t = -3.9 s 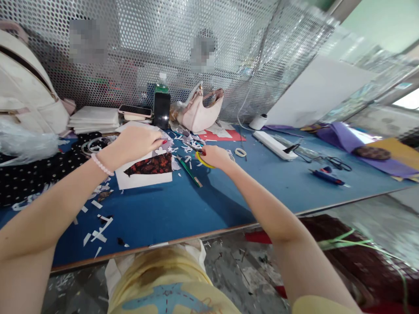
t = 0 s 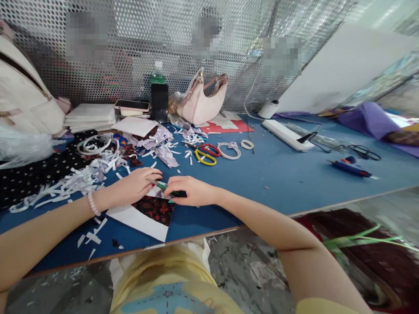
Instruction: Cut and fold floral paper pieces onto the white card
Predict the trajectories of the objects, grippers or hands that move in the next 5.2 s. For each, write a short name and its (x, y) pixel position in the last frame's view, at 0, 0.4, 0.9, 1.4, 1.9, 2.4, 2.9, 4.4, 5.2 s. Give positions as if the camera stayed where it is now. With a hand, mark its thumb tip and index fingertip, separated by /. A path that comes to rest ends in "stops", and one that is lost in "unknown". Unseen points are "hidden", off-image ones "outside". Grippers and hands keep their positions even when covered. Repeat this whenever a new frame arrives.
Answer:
white card with floral pieces: (145, 210) (145, 210) (145, 210) (145, 210) (145, 210) (145, 210) (146, 202) stops
green craft knife: (175, 192) (175, 186) (169, 183) (170, 183) (172, 182) (186, 161) (191, 150) (194, 150) (213, 181)
left hand: (154, 184)/(162, 180) (155, 185)/(162, 184) (156, 186)/(164, 184) (154, 186)/(163, 182) (154, 185)/(164, 182) (154, 186)/(164, 181) (151, 181)/(160, 177) (143, 164)/(147, 164) (152, 178)/(153, 179)
right hand: (171, 199)/(165, 201) (172, 198)/(164, 197) (167, 198)/(166, 200) (174, 197)/(174, 202) (180, 199)/(177, 200) (188, 166)/(181, 172) (195, 159)/(184, 159) (193, 160)/(183, 150) (189, 189)/(191, 199)

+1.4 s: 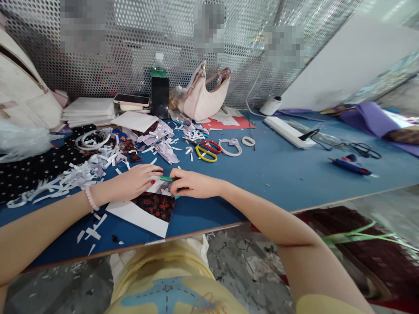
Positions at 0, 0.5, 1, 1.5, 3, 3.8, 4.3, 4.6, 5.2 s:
green craft knife: (170, 180) (172, 178) (186, 157) (191, 146) (195, 146) (214, 177) (213, 180) (215, 180) (216, 183)
left hand: (153, 182)/(163, 178) (154, 182)/(164, 178) (154, 182)/(164, 177) (151, 177)/(160, 173) (143, 160)/(147, 159) (152, 174)/(153, 175) stops
right hand: (175, 194)/(174, 198) (180, 195)/(177, 197) (189, 162)/(181, 168) (196, 155)/(185, 155) (194, 156)/(183, 146) (190, 186)/(192, 195) (191, 190)/(196, 197) (192, 191)/(199, 198) (192, 191)/(195, 199)

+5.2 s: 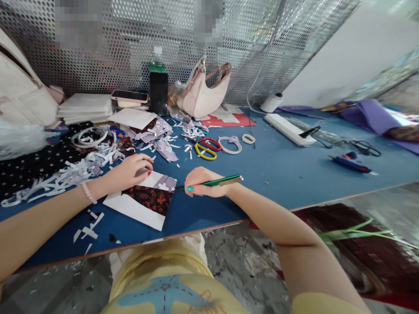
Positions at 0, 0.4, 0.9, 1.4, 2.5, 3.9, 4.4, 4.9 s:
green craft knife: (215, 181) (215, 182) (213, 201) (221, 191) (214, 178) (183, 181) (180, 180) (184, 166)
left hand: (150, 172)/(151, 173) (149, 172)/(151, 173) (149, 173)/(150, 174) (149, 172)/(150, 173) (149, 172)/(150, 174) (142, 166)/(152, 155) (141, 166)/(153, 157) (143, 164)/(147, 161)
right hand: (190, 189)/(193, 197) (191, 190)/(193, 199) (186, 200)/(202, 203) (195, 195)/(196, 203) (187, 186)/(191, 195) (180, 169)/(155, 181) (182, 161)/(154, 176) (176, 165)/(176, 168)

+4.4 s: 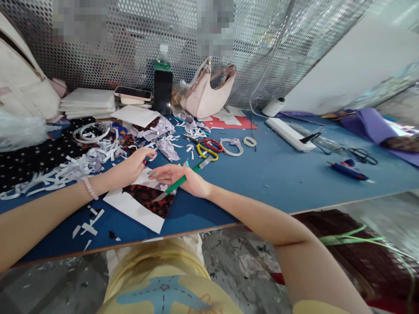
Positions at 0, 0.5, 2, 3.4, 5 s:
white card with floral pieces: (143, 196) (143, 196) (153, 194) (157, 195) (159, 207)
green craft knife: (183, 180) (187, 165) (194, 161) (187, 162) hidden
left hand: (142, 163)/(155, 156) (145, 162)/(149, 159) (149, 191)/(148, 171) (157, 192)/(157, 165) (163, 178)/(183, 191)
right hand: (186, 160)/(157, 174) (179, 164)/(178, 167) (175, 170)/(184, 172) (185, 146)/(175, 159) unknown

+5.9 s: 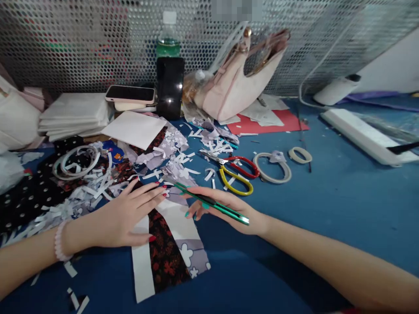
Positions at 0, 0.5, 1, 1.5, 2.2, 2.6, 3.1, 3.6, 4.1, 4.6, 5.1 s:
white card with floral pieces: (166, 244) (166, 244) (166, 244) (166, 244) (166, 244) (166, 244) (166, 244) (166, 244) (158, 246) (160, 229) (159, 222)
green craft knife: (208, 202) (215, 209) (202, 208) (185, 217) (186, 216) (203, 211) (204, 211) (204, 204) (188, 203) (189, 203) (185, 213)
left hand: (151, 235)/(167, 199) (149, 226)/(169, 200) (151, 230)/(170, 199) (151, 230)/(169, 200) (152, 230)/(168, 201) (151, 232)/(168, 200) (151, 232)/(168, 201) (151, 231)/(167, 204) (144, 216)/(163, 212) (154, 248)/(157, 206) (150, 238)/(163, 203)
right hand: (207, 210)/(189, 191) (217, 204)/(207, 204) (206, 207)/(200, 208) (191, 213)/(190, 213) (194, 217)/(188, 213) (195, 227)/(185, 216) (197, 227)/(186, 216) (197, 213)/(190, 208) (192, 200)/(189, 203) (193, 200)/(191, 203) (186, 210)/(187, 210)

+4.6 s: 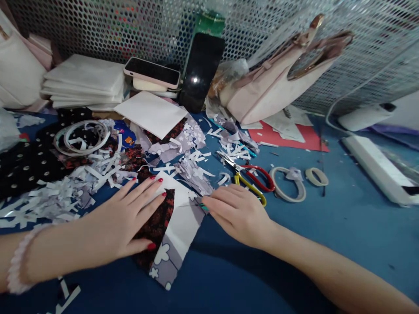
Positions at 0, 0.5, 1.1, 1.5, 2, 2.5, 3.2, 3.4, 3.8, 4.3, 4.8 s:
green craft knife: (202, 205) (196, 215) (230, 219) (234, 223) (236, 226) (237, 227) (238, 225) (238, 226) (240, 223) (248, 229) (255, 231)
left hand: (155, 244)/(164, 200) (151, 233)/(171, 199) (158, 238)/(170, 200) (158, 239)/(170, 200) (159, 238)/(171, 200) (158, 238)/(170, 200) (157, 239)/(171, 201) (157, 239)/(171, 201) (157, 238)/(171, 201) (157, 238)/(172, 200) (157, 234)/(171, 200)
right hand: (208, 204)/(203, 205) (200, 213)/(198, 211) (199, 229)/(193, 216) (199, 232)/(191, 218) (199, 230)/(192, 219) (201, 231)/(193, 219) (199, 229)/(190, 218) (200, 230)/(192, 219) (204, 228)/(196, 218) (213, 229)/(203, 218) (221, 229)/(211, 220)

